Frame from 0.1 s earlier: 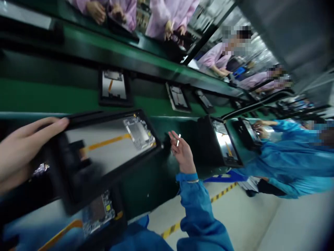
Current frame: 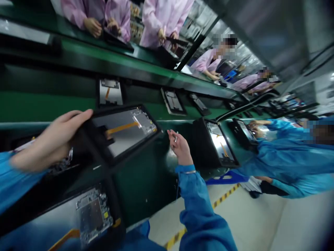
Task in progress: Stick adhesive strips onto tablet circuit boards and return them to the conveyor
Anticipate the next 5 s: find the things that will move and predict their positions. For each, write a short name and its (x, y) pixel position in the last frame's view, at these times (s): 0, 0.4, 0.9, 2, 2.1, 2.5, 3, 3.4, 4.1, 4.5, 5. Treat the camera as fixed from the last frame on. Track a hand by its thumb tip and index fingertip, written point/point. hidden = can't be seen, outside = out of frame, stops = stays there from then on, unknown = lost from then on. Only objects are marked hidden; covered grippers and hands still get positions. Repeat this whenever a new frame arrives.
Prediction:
tablet in black holder: (134, 132) (154, 106) stops
tablet in black holder: (173, 101) (177, 99) (165, 104) (83, 153) (66, 218) (63, 248) (65, 242) stops
metal tweezers: (176, 138) hidden hidden hidden hidden hidden (85, 152) (90, 151) (91, 145) (89, 144) (87, 165)
white strip with orange tab: hidden hidden hidden hidden hidden hidden (73, 162) (75, 159) (69, 153) (79, 154) (68, 171)
white strip with orange tab: hidden hidden hidden hidden hidden hidden hidden hidden hidden (71, 148) (81, 153)
right hand: (174, 129)/(170, 130) (180, 100)/(176, 102) (165, 107)/(160, 108) (103, 158)/(105, 151) (94, 151)/(96, 148) (73, 157)/(73, 155) (71, 163)/(80, 159) (78, 159)/(83, 157) (81, 156)/(83, 151) (74, 154)/(80, 147) (59, 182)/(62, 169)

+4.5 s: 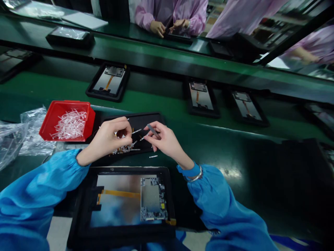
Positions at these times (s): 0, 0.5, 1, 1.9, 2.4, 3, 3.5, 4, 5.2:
metal tweezers: (153, 131) (159, 149) (165, 154) (178, 155) (173, 172) (176, 165) (179, 158) (176, 160) (179, 161)
white strip with orange tab: (144, 138) (144, 149) (150, 153) (154, 156) (153, 174) (153, 175) (157, 175) stops
white strip with orange tab: (136, 131) (142, 137) (149, 143) stops
left hand: (129, 136)/(128, 140) (142, 150)/(141, 157) (148, 156)/(147, 157) (124, 149)/(122, 152) (120, 159)/(128, 154) (139, 178)/(151, 173) (140, 177)/(151, 171) (148, 175)/(149, 171) (146, 189)/(157, 183)
right hand: (142, 137)/(145, 132) (142, 156)/(137, 146) (148, 154)/(146, 157) (161, 160)/(160, 156) (164, 172)/(156, 175) (163, 179)/(155, 174) (172, 156)/(177, 160) (165, 166)/(173, 161) (167, 166)/(177, 162)

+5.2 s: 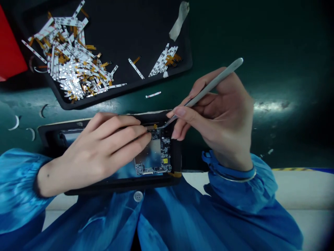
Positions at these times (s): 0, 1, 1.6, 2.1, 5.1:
tablet in black holder: (115, 153) (114, 151) (115, 153) (110, 148) outside
metal tweezers: (201, 94) (262, 140) (199, 184) (177, 200) hidden
left hand: (135, 147)/(151, 137) (136, 144)/(156, 135) (128, 148)/(143, 140) (165, 166)/(158, 166) unknown
right hand: (170, 109)/(193, 98) (258, 129)/(244, 143) (174, 174)/(178, 179) (167, 181)/(165, 185) unknown

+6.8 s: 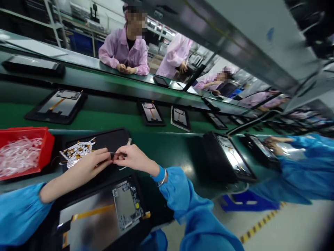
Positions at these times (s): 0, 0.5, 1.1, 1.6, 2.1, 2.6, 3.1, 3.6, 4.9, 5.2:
metal tweezers: (120, 155) (130, 164) (143, 173) (141, 175) (143, 169) (145, 164) (142, 162) (142, 163) (174, 184) (164, 217)
white strip with orange tab: (112, 154) (113, 175) (129, 181) (124, 184) (125, 185) (127, 183) stops
left hand: (113, 159)/(109, 166) (108, 174)/(103, 185) (102, 182)/(107, 178) (112, 190)/(121, 183) (115, 189)/(120, 185) (120, 189)/(129, 179) (128, 187)/(129, 182) (122, 194)/(128, 187) (120, 196)/(131, 188) (116, 198)/(128, 188)
right hand: (112, 164)/(115, 162) (121, 173)/(119, 171) (133, 176)/(129, 180) (133, 178)/(128, 182) (140, 181)/(128, 180) (142, 159)/(143, 166) (134, 169)/(141, 164) (134, 168)/(142, 163) (172, 179)/(173, 194) (154, 219)/(156, 218)

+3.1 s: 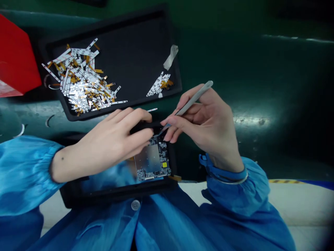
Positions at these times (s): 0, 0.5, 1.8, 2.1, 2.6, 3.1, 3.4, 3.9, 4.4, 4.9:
tablet in black holder: (117, 165) (117, 165) (115, 162) (115, 164) (115, 166) (117, 165) (114, 167) (110, 162) (109, 166) (106, 164)
metal tweezers: (186, 107) (186, 108) (253, 165) (197, 185) (190, 193) (191, 194) (189, 191) (180, 196) (183, 197) (178, 196)
left hand: (148, 141)/(150, 133) (137, 150)/(148, 141) (135, 149)/(152, 142) (129, 150)/(147, 141) (133, 139)/(140, 134) (143, 134)/(144, 123) (145, 138)/(152, 118) (164, 176)/(162, 172) (149, 172)/(147, 174) (145, 182)/(152, 177)
right hand: (163, 119)/(183, 109) (165, 118)/(184, 109) (251, 154)/(234, 176) (179, 179)/(183, 180) (170, 181)/(173, 188) (171, 182)/(172, 185) (172, 178)/(171, 183) (170, 184)/(166, 185) (172, 188)/(164, 187) (167, 186)/(162, 185)

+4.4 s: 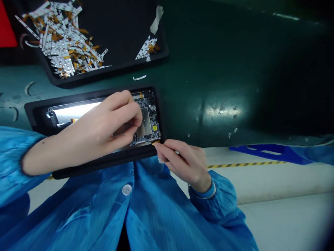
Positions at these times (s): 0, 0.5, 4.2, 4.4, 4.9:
metal tweezers: (172, 153) (167, 153) outside outside (199, 36)
left hand: (138, 125)/(137, 129) (135, 138)/(142, 135) unknown

